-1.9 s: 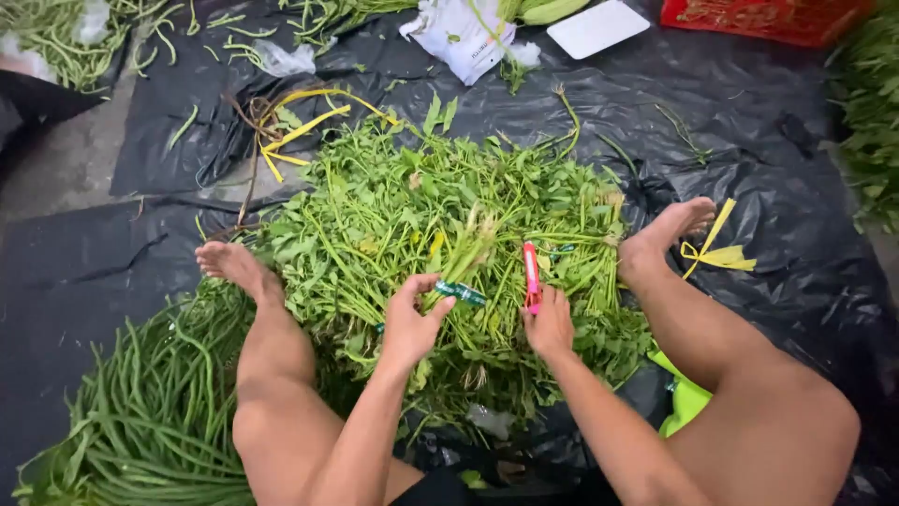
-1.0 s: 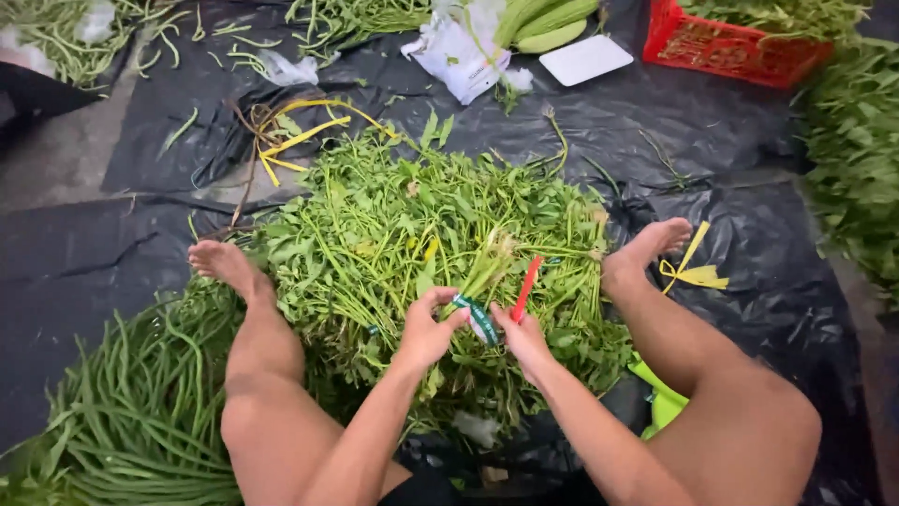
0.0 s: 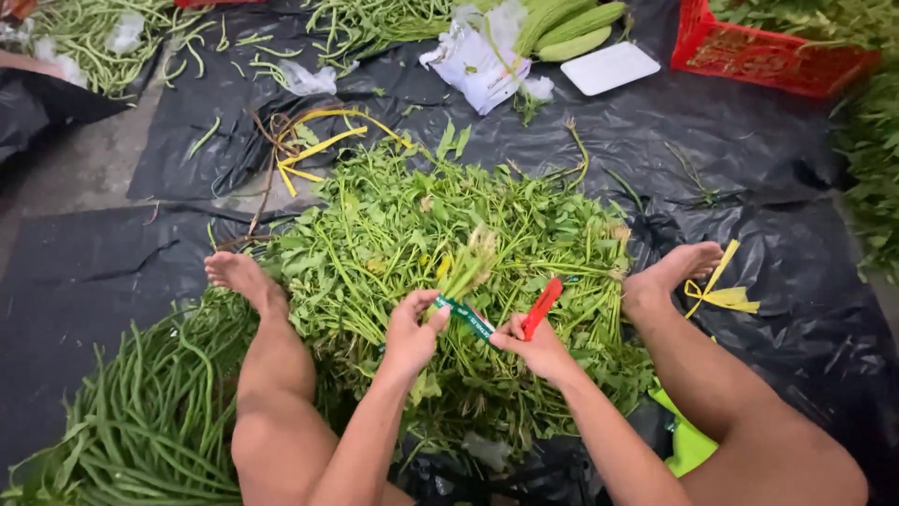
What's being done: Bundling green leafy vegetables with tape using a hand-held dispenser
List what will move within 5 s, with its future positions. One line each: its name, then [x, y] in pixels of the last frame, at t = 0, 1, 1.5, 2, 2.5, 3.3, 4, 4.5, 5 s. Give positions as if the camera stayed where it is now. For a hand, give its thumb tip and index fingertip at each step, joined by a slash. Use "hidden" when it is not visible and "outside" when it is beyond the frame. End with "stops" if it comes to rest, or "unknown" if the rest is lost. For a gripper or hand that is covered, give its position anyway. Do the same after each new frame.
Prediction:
red utility knife: [542, 306] [550, 301] [551, 297] [561, 309] [566, 324] [550, 307] [554, 309] [538, 314] [518, 329]
roll of green tape: [487, 333] [490, 350] [481, 343] [477, 331] [472, 335] [463, 309] [457, 313] [459, 310] [458, 301]
bunch of leafy greens: [444, 298] [476, 323] [468, 323] [456, 315] [443, 316] [436, 295] [431, 299] [435, 293] [432, 287]
left hand: [444, 310]/[439, 295] [480, 337]/[472, 322] [472, 332]/[468, 347] [464, 318]/[454, 312] [451, 318]/[443, 311] [445, 303]/[436, 292] [442, 311]/[427, 296] [433, 298]/[436, 288] [422, 290]/[430, 279]
right hand: [495, 340]/[526, 341] [497, 303]/[526, 326] [503, 294]/[523, 318] [545, 320]/[570, 345] [574, 350]/[572, 349] [567, 333]/[559, 336] [571, 326]/[565, 330] [560, 321]/[550, 315] [538, 337]/[528, 319]

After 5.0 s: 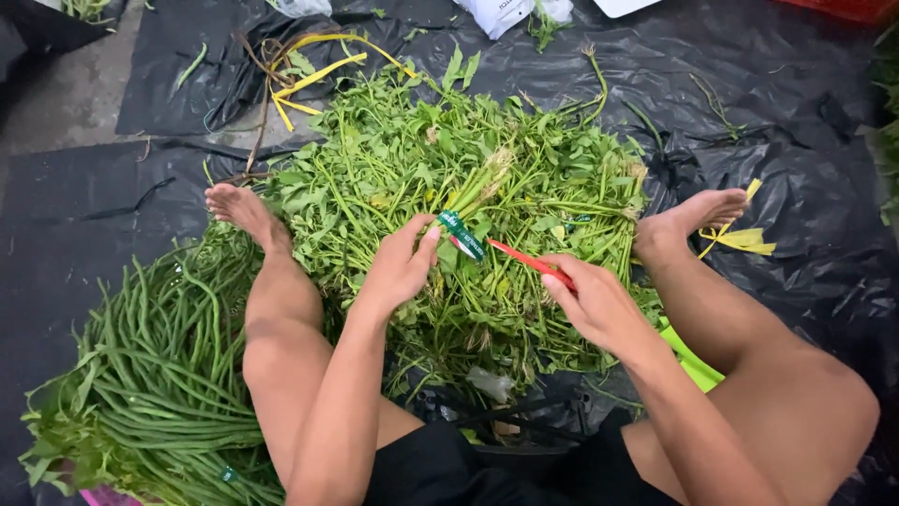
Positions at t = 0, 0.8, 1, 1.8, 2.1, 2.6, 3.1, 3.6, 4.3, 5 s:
red utility knife: [531, 263] [518, 249] [524, 250] [508, 255] stops
roll of green tape: [466, 243] [467, 250] [531, 244] [551, 238] stops
bunch of leafy greens: [440, 229] [444, 240] [434, 235] [473, 277] [490, 289] [527, 300] [502, 254] [487, 305] [217, 345] [82, 450]
left hand: [430, 232]/[437, 222] [432, 243]/[441, 237] [419, 232]/[434, 235] [468, 251]/[489, 260] [488, 270]/[505, 286] [491, 293]/[510, 275] [478, 324]/[541, 292] [490, 399]/[494, 347] [176, 480]/[144, 444] [203, 496]/[133, 503]
right hand: [549, 279]/[539, 262] [533, 264]/[527, 242] [547, 268]/[541, 261] [519, 275]/[510, 262] [514, 276]/[514, 275] [514, 276]/[495, 291] [519, 350]/[502, 290] [490, 367]/[481, 327] [142, 487]/[181, 430] outside

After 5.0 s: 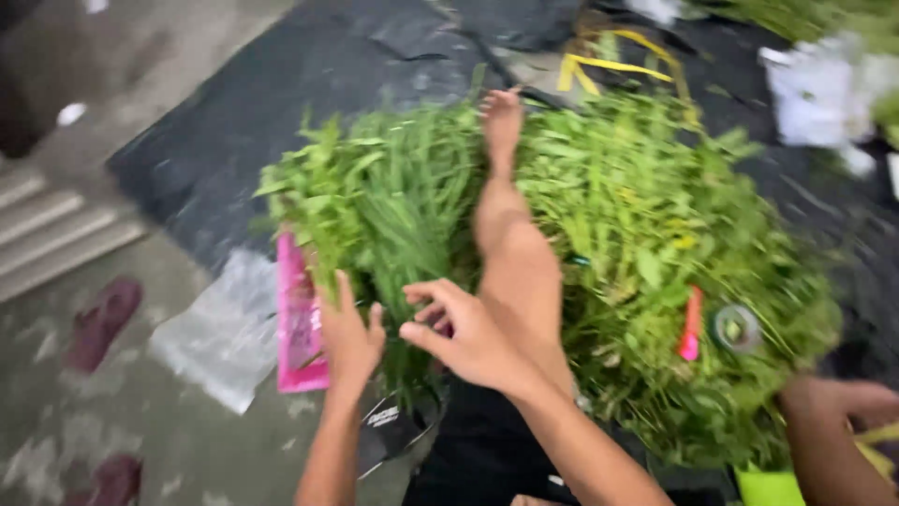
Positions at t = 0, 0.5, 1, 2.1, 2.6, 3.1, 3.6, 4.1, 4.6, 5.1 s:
roll of green tape: [735, 329] [735, 329] [735, 329] [735, 329] [735, 329] [735, 329] [735, 329] [735, 329] [735, 329] [724, 357]
bunch of leafy greens: hidden hidden hidden [791, 297] [760, 326] [666, 287] [661, 281] [661, 265] [664, 259] [658, 256]
left hand: [380, 311]/[342, 276] [708, 326]/[704, 331] [633, 377]/[601, 355] [637, 216]/[599, 207] [717, 367]/[698, 356] [700, 301]/[707, 309] [704, 279]/[706, 284] [695, 262]/[703, 272] [691, 249]/[703, 273] [686, 249]/[701, 275]
right hand: [406, 332]/[406, 296] [710, 322]/[700, 315] [670, 341]/[679, 340] [762, 337]/[758, 331] [755, 365]/[748, 357] [716, 334]/[722, 325] [714, 354]/[703, 356] [710, 371]/[707, 367] [696, 371]/[716, 365] [700, 372]/[708, 368]

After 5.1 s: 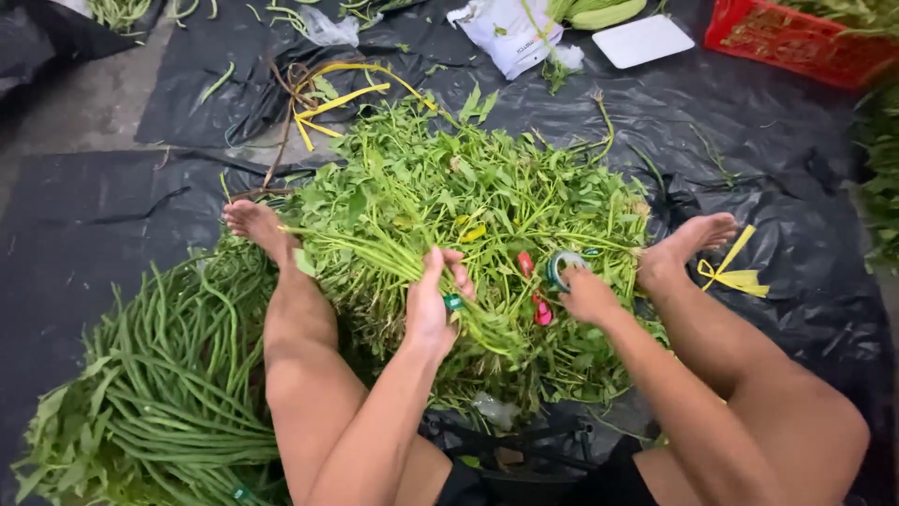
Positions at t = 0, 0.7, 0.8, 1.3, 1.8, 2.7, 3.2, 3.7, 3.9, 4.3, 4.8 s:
roll of green tape: [566, 270] [557, 247] stops
bunch of leafy greens: [414, 268] [445, 267] [449, 272] [463, 263] [431, 247] [438, 269] [482, 273] [498, 285] [515, 294] [517, 358] [508, 298]
left hand: [430, 246]/[459, 257] [474, 250]/[501, 264] [477, 252]/[511, 262] [502, 260]/[508, 273] [445, 236]/[464, 267] [455, 250]/[477, 255] [517, 278]/[533, 264] [530, 296]/[533, 310] [539, 343]/[506, 342] [511, 382]/[512, 351] [533, 300]/[532, 321]
right hand: [559, 295]/[565, 285] [498, 312]/[492, 293] [494, 311]/[492, 292] [504, 304]/[505, 300] [488, 365]/[489, 365] [535, 326]/[540, 328] [524, 305]/[511, 297] [517, 317]/[512, 309] [538, 314]/[530, 307] [541, 356]/[519, 345] [518, 295]/[545, 264]

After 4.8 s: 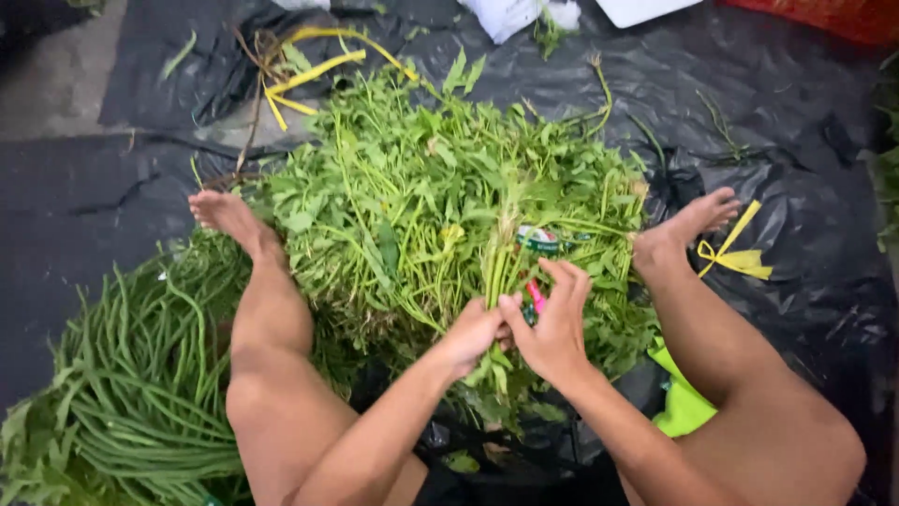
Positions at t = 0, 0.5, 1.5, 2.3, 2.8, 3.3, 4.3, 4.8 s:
bunch of leafy greens: [494, 292] [498, 296] [385, 289] [421, 269] [425, 265] [383, 257] [466, 295] [479, 310]
left hand: [520, 294]/[519, 316] [528, 298]/[516, 312] [382, 255]/[405, 280] [432, 247]/[442, 278] [438, 256]/[437, 287] [407, 231]/[391, 248] [499, 282]/[471, 281] [507, 302]/[485, 300]
right hand: [504, 290]/[532, 256] [516, 285]/[511, 275] [540, 302]/[550, 282] [483, 311]/[501, 277] [499, 300]/[507, 285] [542, 315]/[542, 304] [504, 325]/[505, 295] [504, 326]/[489, 297]

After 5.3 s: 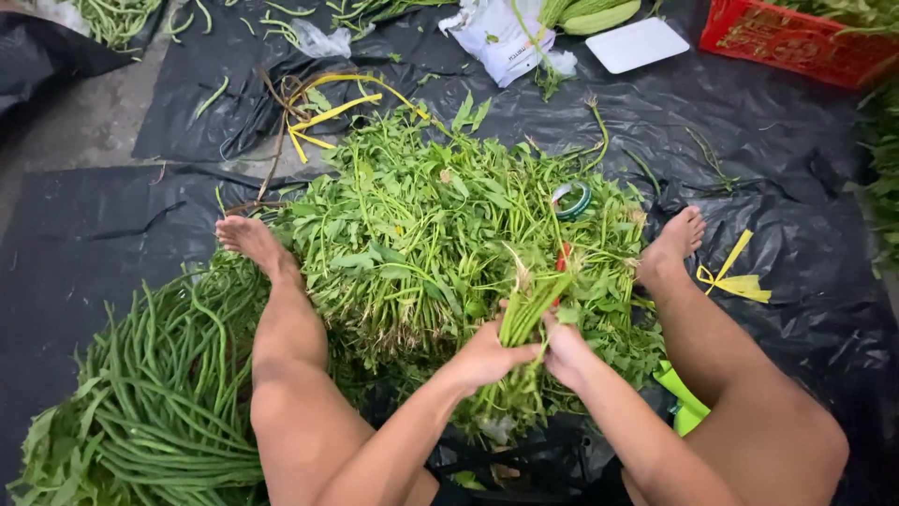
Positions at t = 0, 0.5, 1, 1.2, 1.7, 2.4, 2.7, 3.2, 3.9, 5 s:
bunch of leafy greens: [517, 326] [481, 299] [455, 290] [450, 289] [457, 302] [449, 313] [432, 305] [353, 292] [442, 316] [407, 305]
leafy green stem: hidden [559, 274] [553, 257] [579, 244] [491, 288] [491, 319] [515, 269] [649, 222] [502, 308] [552, 279]
left hand: [547, 347]/[530, 332] [511, 288]/[515, 310] [462, 266]/[472, 284] [461, 264]/[470, 280] [468, 276]/[468, 285] [480, 300]/[471, 298] [444, 266]/[446, 279] [326, 253]/[351, 276] [420, 275]/[443, 294] [392, 270]/[409, 284]
right hand: [542, 296]/[541, 301] [558, 263]/[536, 263] [557, 270]/[530, 252] [574, 275]/[548, 241] [505, 321]/[491, 316] [497, 335]/[489, 332] [534, 295]/[521, 308] [635, 254]/[617, 248] [480, 348]/[501, 344] [504, 327]/[530, 342]

